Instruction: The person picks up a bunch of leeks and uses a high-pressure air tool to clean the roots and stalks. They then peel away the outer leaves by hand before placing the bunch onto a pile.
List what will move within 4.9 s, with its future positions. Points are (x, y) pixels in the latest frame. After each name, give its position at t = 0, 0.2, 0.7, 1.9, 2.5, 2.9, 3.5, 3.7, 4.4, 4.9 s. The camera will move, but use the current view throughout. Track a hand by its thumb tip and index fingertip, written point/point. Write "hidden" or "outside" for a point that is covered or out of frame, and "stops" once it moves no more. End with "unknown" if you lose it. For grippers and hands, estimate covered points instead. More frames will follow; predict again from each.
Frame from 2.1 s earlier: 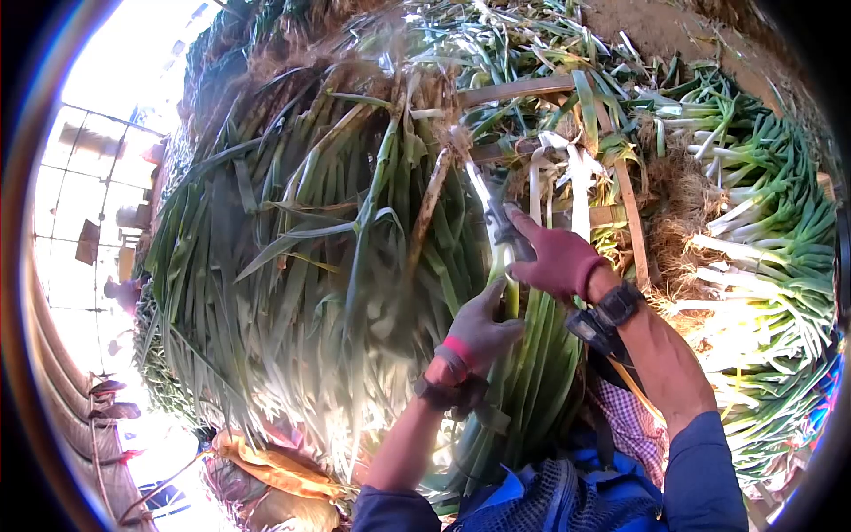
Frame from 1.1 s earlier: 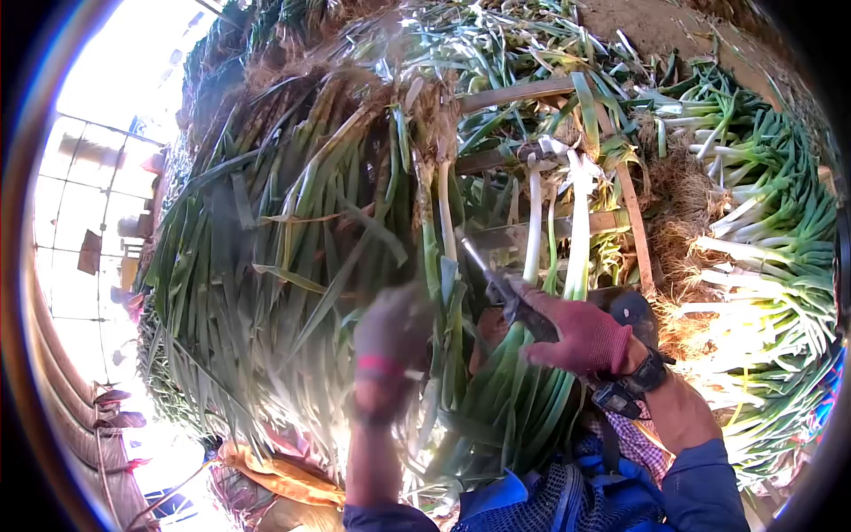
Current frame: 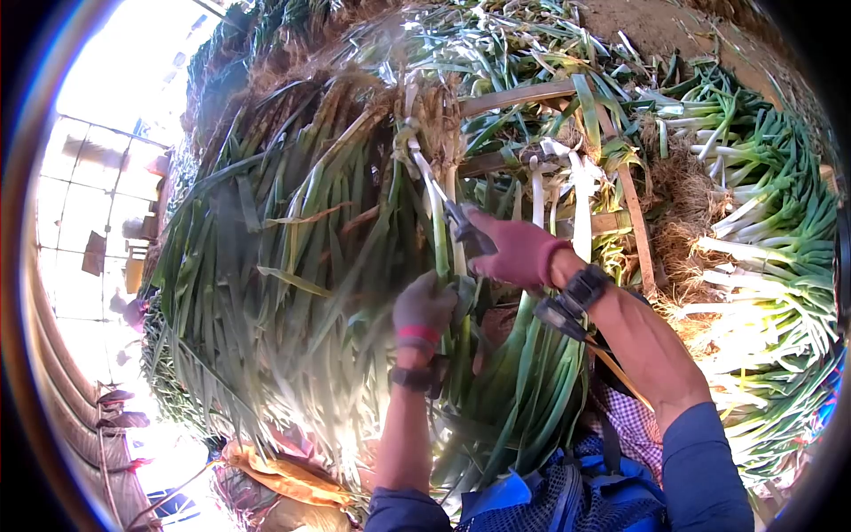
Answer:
air blow gun: (464, 227) (453, 207) (505, 264) (523, 300) (542, 294) (523, 323) (501, 238) (499, 216) (497, 334) (493, 227)
leek with pale stalk: (460, 259) (460, 259) (460, 259) (460, 259) (493, 247) (486, 261) stops
leek with long green leaves: (440, 246) (442, 245) (458, 265) (523, 305) stops
thick leek with roots: (423, 224) (423, 224) (423, 224) (423, 224) (470, 226) (465, 243) (461, 253) stops
left hand: (449, 287)/(441, 272) (451, 291)/(445, 281) (467, 309)/(455, 304) (422, 291)/(407, 278) (465, 252)/(459, 255) (420, 280)/(415, 269) (451, 311)/(443, 298) (459, 333)/(455, 322) (478, 341)/(478, 331) (458, 323)/(443, 313)
right hand: (479, 264)/(476, 206) (464, 240)/(468, 186) (518, 305)/(512, 237) (548, 357)/(540, 281) (560, 349)/(556, 280) (545, 367)/(532, 295) (513, 270)/(513, 219) (501, 243)/(507, 198) (514, 376)/(506, 303) (495, 258)/(499, 211)

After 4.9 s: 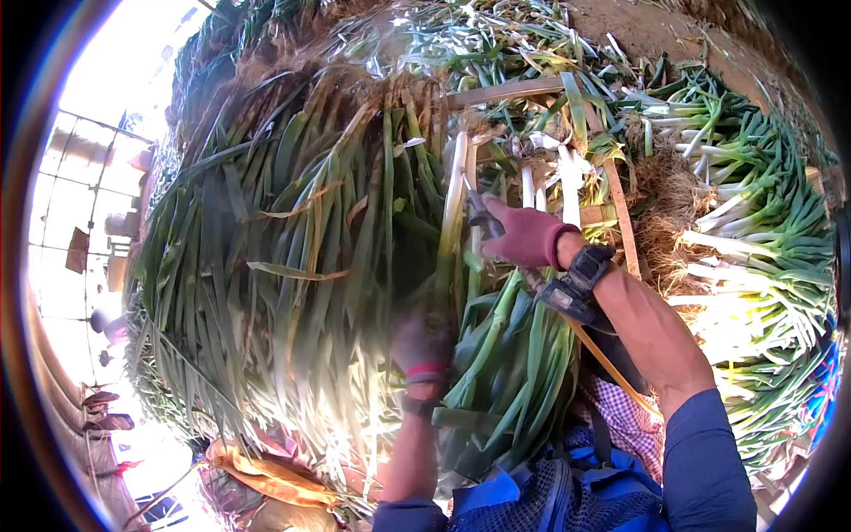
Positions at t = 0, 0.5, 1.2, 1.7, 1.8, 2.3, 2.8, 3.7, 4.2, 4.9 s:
air blow gun: (481, 215) (499, 345) (486, 247) (500, 262) (514, 279) (546, 288) (580, 255) (525, 251) (505, 255) (454, 164)
thick leek with roots: (448, 246) (443, 245) (441, 256) (449, 256) (456, 257) (492, 270) (562, 281) (516, 205) (516, 205) hidden
leek with roots: hidden hidden hidden hidden hidden hidden (424, 159) (424, 159) (438, 182) (440, 181)
left hand: (445, 313)/(430, 303) (443, 307)/(429, 299) (442, 307)/(435, 292) (449, 306)/(446, 300) (453, 311)/(448, 302) (500, 327)/(499, 318) (577, 360)/(569, 343) (445, 194)/(424, 182) (463, 265)/(446, 254) (457, 212)/(437, 213)
right hand: (484, 246)/(487, 200) (522, 394)/(509, 318) (495, 285)/(496, 227) (511, 302)/(506, 237) (525, 326)/(519, 256) (558, 344)/(555, 269) (585, 302)/(587, 233) (546, 304)/(536, 241) (530, 299)/(514, 237) (483, 186)/(464, 149)

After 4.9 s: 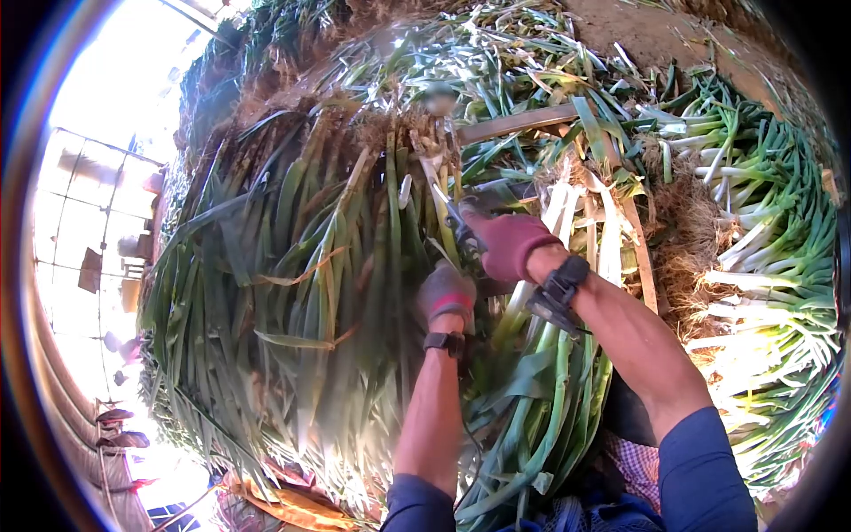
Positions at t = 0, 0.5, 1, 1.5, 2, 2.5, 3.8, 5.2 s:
air blow gun: (461, 226) (443, 189) (500, 269) (528, 246) (504, 230) (504, 265) (521, 235) (463, 193)
leek with roots: (448, 237) (448, 225) (465, 226) (492, 242) (493, 245) (489, 241) (520, 216) (492, 240)
left hand: (468, 271)/(447, 271) (470, 261)/(450, 266) (485, 281)/(469, 279) (512, 308)/(494, 302) (512, 306)/(493, 302) (508, 304)/(492, 305) (525, 272)/(515, 247) (462, 243)/(444, 232)
right hand: (494, 253)/(473, 207) (468, 214)/(455, 174) (526, 308)/(512, 246) (543, 287)/(537, 221) (521, 260)/(516, 206) (521, 294)/(512, 237) (533, 268)/(527, 215) (474, 218)/(472, 174)

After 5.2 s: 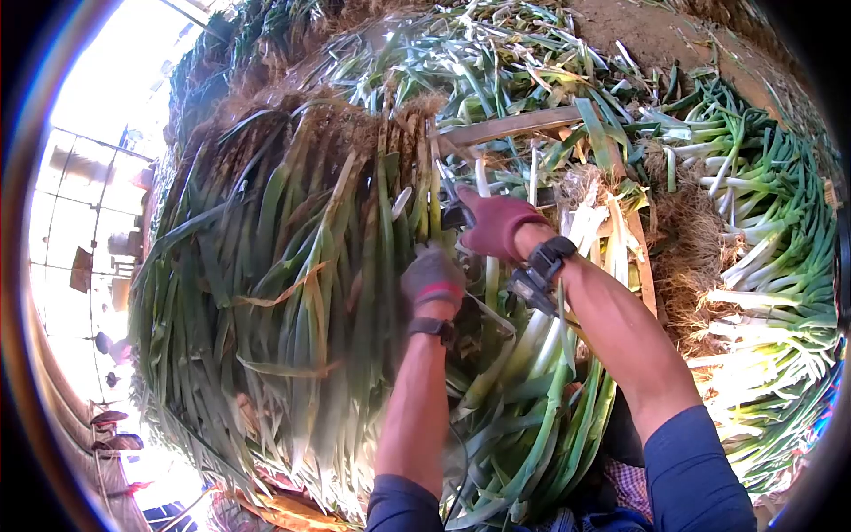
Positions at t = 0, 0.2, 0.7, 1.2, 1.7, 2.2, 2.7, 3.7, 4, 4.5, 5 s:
air blow gun: (456, 207) (457, 194) (483, 206) (463, 176) (523, 280) (519, 318) (488, 307) (467, 220) (503, 305) (518, 305) (481, 330)
leek with roots: (491, 266) (491, 266) (491, 266) (491, 266) (540, 225) (528, 241) (528, 241) hidden hidden hidden hidden
slender leek with roots: (435, 219) (436, 210) (454, 208) (457, 214) (563, 226) (549, 235) (549, 235) (549, 235) (549, 235) hidden hidden
leek with roots: (419, 213) (419, 213) (419, 213) (419, 213) (407, 212) (394, 211) (423, 227) (429, 220) (511, 241) (525, 258) (525, 258)
slender leek with roots: hidden hidden (340, 208) (340, 208) (340, 208) (340, 208) (340, 208) (340, 208) (340, 208) (343, 223) (378, 252)
left hand: (455, 259)/(435, 247) (453, 255)/(433, 244) (459, 256)/(447, 259) (463, 259)/(451, 263) (521, 303)/(509, 294) (400, 248)/(392, 241) (431, 275)/(413, 260) (444, 261)/(420, 254) (503, 330)/(481, 329) (359, 257)/(334, 245) (398, 298)/(374, 283)
right hand: (468, 237)/(467, 186) (475, 216)/(468, 169) (492, 239)/(490, 182) (477, 203)/(477, 155) (538, 319)/(527, 252) (534, 369)/(527, 292) (506, 356)/(499, 286) (480, 253)/(476, 201) (522, 351)/(509, 280) (530, 358)/(526, 284) (507, 388)/(495, 310)

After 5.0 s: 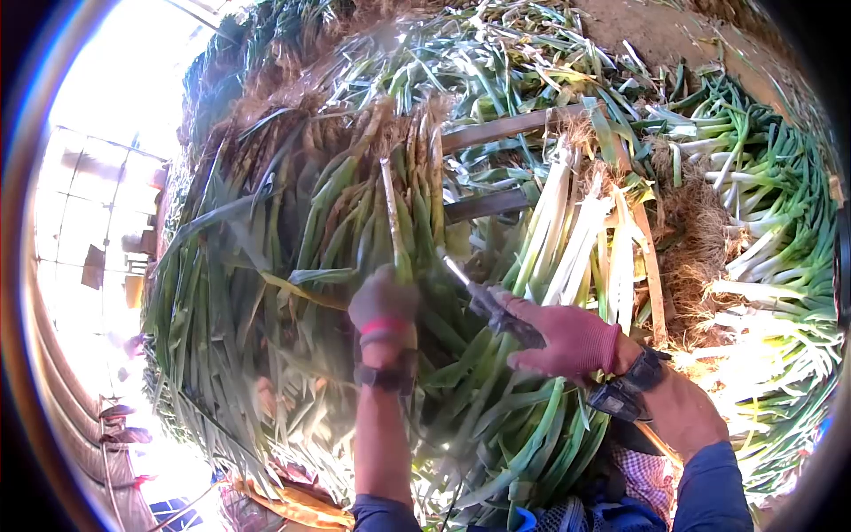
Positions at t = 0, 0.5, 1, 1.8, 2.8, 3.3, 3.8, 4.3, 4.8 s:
air blow gun: (493, 309) (463, 322) (426, 229) (474, 281) (497, 304) (485, 308) (477, 310) (449, 262) (473, 271)
slender leek with roots: (398, 239) (397, 243) (401, 240) (440, 271) (535, 252) stops
pair of leeks: hidden hidden hidden (402, 229) (394, 248) (388, 254) (407, 242) (409, 250) (415, 252)
left hand: (415, 283)/(393, 269) (418, 285)/(398, 275) (419, 286)/(403, 282) (464, 318)/(446, 320) (406, 353)/(396, 344) (414, 306)/(399, 277) (417, 269)/(397, 261) (421, 282)/(403, 280) (432, 287)/(413, 287)
right hand: (517, 363)/(507, 292) (485, 362)/(469, 295) (434, 262)/(436, 206) (485, 315)/(481, 250) (518, 355)/(510, 282) (502, 362)/(492, 293) (502, 356)/(493, 288) (463, 299)/(458, 238) (484, 303)/(478, 241)

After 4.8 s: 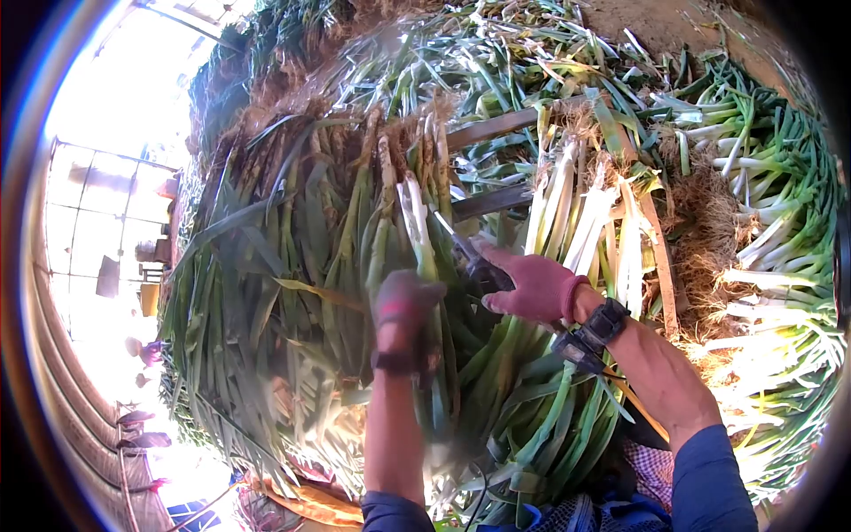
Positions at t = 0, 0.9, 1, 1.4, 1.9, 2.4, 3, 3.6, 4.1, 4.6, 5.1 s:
air blow gun: (479, 267) (503, 316) (502, 318) (518, 301) (504, 306) (509, 302) (474, 320) (462, 262) (520, 340) (552, 265) (496, 343)
pair of leeks: (420, 250) (439, 261) (440, 260) (430, 256) (543, 271) (519, 286) stops
leek with roots: (383, 226) (383, 226) (383, 226) (383, 226) (383, 226) (399, 226) (419, 249) (430, 268) (453, 265) (581, 248) (580, 265)
left hand: (440, 285)/(422, 285) (398, 231)/(413, 243) (361, 199)/(377, 191) (458, 278)/(435, 261) (539, 364)/(526, 352) (400, 253)/(378, 245) (433, 311)/(417, 287) (447, 321)/(434, 296) (471, 323)/(462, 303) (573, 360)/(565, 338) (415, 298)/(401, 286)
right hand: (489, 298)/(483, 237) (528, 360)/(512, 297) (529, 365)/(514, 301) (530, 352)/(523, 278) (524, 354)/(511, 281) (523, 351)/(519, 277) (491, 359)/(484, 292) (474, 297)/(470, 238) (546, 389)/(528, 307) (561, 312)/(554, 233) (522, 386)/(505, 313)

